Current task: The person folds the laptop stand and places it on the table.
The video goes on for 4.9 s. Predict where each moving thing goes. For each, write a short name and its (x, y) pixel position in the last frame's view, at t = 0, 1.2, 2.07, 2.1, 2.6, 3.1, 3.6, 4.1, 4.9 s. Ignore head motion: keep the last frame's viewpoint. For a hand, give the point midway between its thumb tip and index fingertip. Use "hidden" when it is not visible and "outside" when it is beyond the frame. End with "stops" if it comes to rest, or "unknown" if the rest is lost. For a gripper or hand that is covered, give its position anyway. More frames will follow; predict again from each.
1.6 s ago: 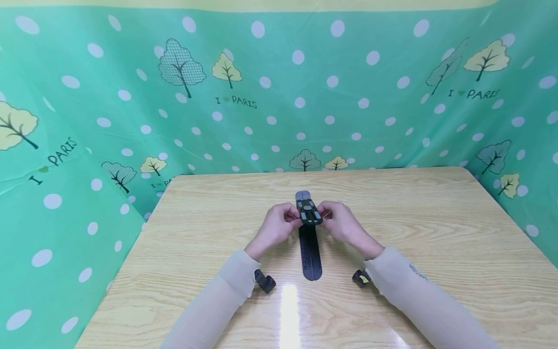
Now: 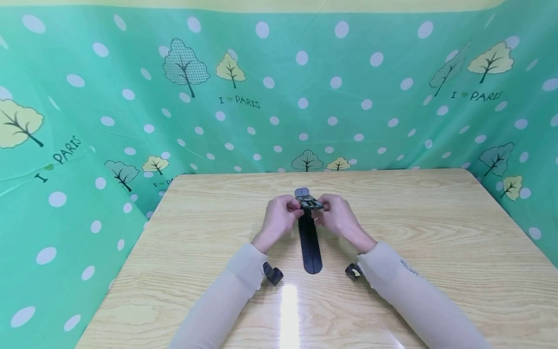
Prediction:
left hand: (299, 212) (297, 212) (296, 207) (296, 208) (296, 210) (297, 216) (297, 224) (298, 230) (296, 233)
right hand: (314, 212) (316, 214) (314, 206) (314, 207) (312, 209) (311, 214) (311, 221) (311, 227) (310, 231)

